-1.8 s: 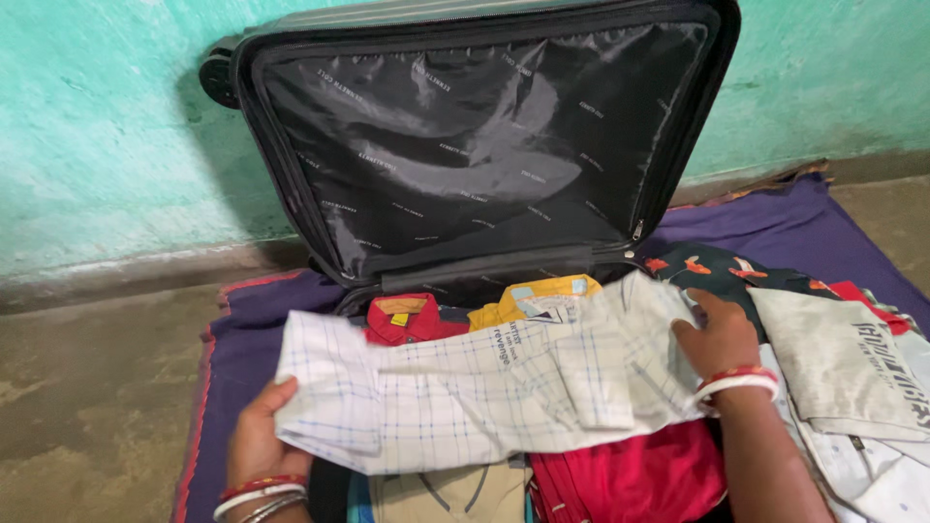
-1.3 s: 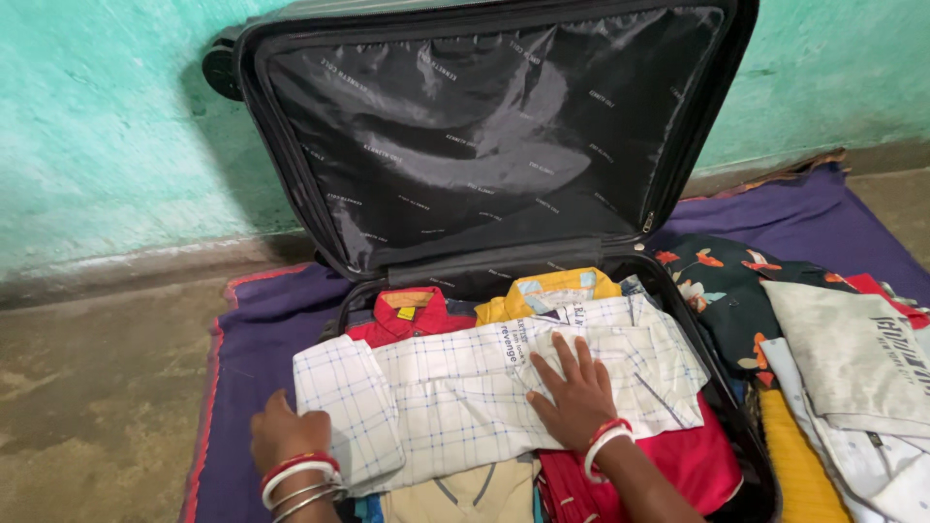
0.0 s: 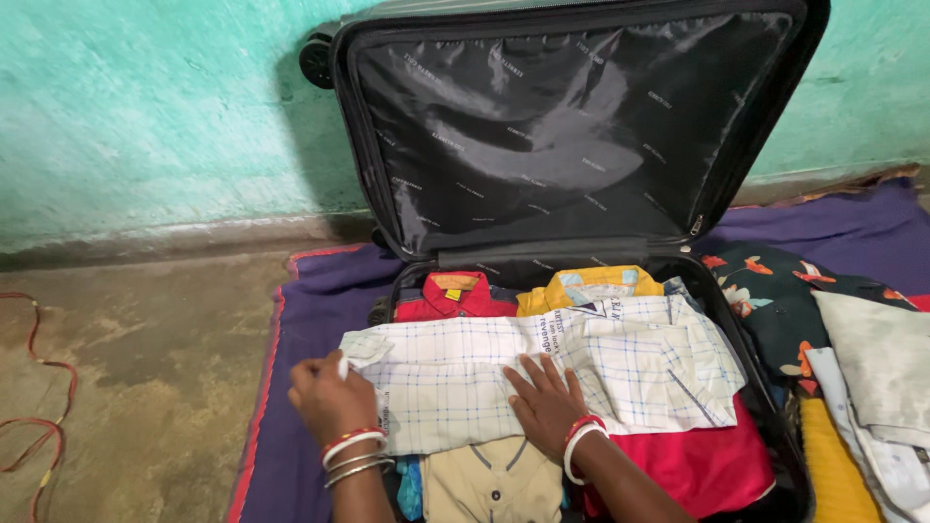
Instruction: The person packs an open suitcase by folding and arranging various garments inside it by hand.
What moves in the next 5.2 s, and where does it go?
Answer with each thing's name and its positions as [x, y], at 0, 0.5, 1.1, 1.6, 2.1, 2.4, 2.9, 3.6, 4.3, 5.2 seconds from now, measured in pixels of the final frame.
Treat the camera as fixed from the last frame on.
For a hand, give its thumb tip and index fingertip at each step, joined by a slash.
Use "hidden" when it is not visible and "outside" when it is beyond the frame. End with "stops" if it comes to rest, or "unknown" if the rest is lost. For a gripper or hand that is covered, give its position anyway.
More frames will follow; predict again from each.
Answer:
white shirt with blue checks: [535, 369] [524, 371] [529, 372] [547, 372] [558, 374] [557, 373] [588, 368] [583, 372] [593, 362] [633, 354]
left hand: [350, 372]/[344, 354] [316, 364]/[328, 362] [328, 363]/[344, 360] [405, 373]/[393, 360] [381, 384]/[360, 378] [387, 372]/[381, 362] [486, 351]/[472, 328] [452, 368]/[427, 362] [473, 338]/[470, 334] [607, 338]/[603, 313]
right hand: [514, 401]/[509, 369] [514, 403]/[510, 372] [369, 405]/[362, 389] [432, 359]/[408, 367] [417, 412]/[423, 382] [424, 391]/[425, 370] [504, 352]/[480, 357] [508, 395]/[509, 363] [521, 370]/[524, 349] [647, 365]/[628, 336]

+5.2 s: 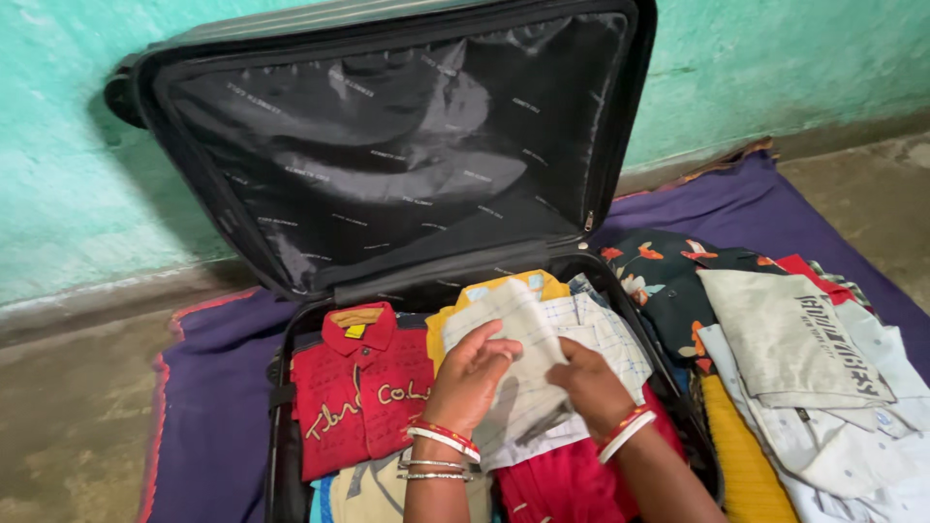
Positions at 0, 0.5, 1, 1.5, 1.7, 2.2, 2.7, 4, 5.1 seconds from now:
white shirt with blue checks: [535, 366] [556, 370] [562, 365] [584, 330] [602, 314] [545, 348] [554, 319] [521, 363] [526, 393]
left hand: [505, 357]/[502, 329] [509, 353]/[485, 340] [526, 361]/[512, 349] [528, 323]/[533, 317] [508, 324]/[517, 326] [450, 351]/[484, 362] [463, 350]/[520, 370] [441, 360]/[431, 345] [460, 370]/[438, 348]
right hand: [549, 375]/[530, 348] [622, 368]/[613, 346] [564, 416]/[562, 344] [589, 371]/[571, 324] [631, 330]/[618, 301] [595, 368]/[584, 354] [585, 347]/[567, 327] [598, 375]/[584, 356] [579, 398]/[582, 368]

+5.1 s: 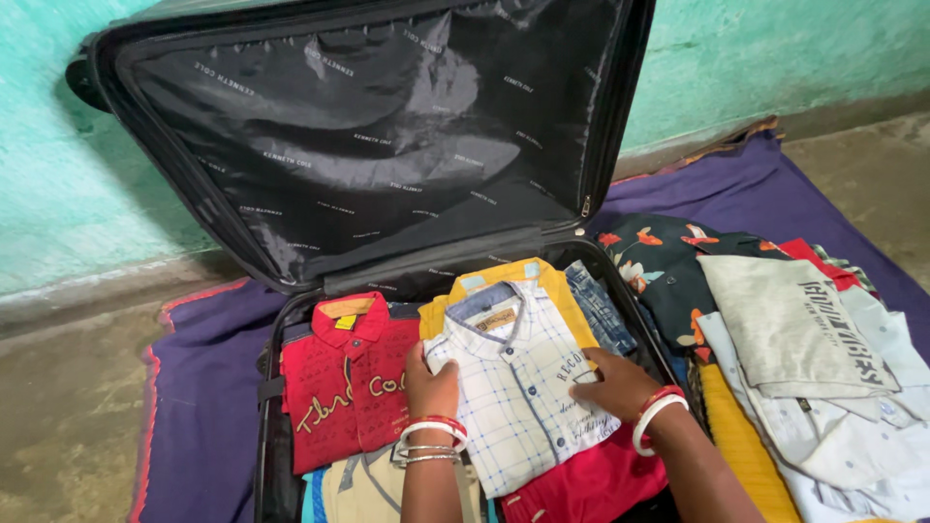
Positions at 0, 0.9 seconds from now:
white shirt with blue checks: [520, 385] [532, 407]
left hand: [453, 362]/[430, 341] [485, 379]/[493, 358]
right hand: [574, 391]/[577, 359] [578, 360]/[570, 315]

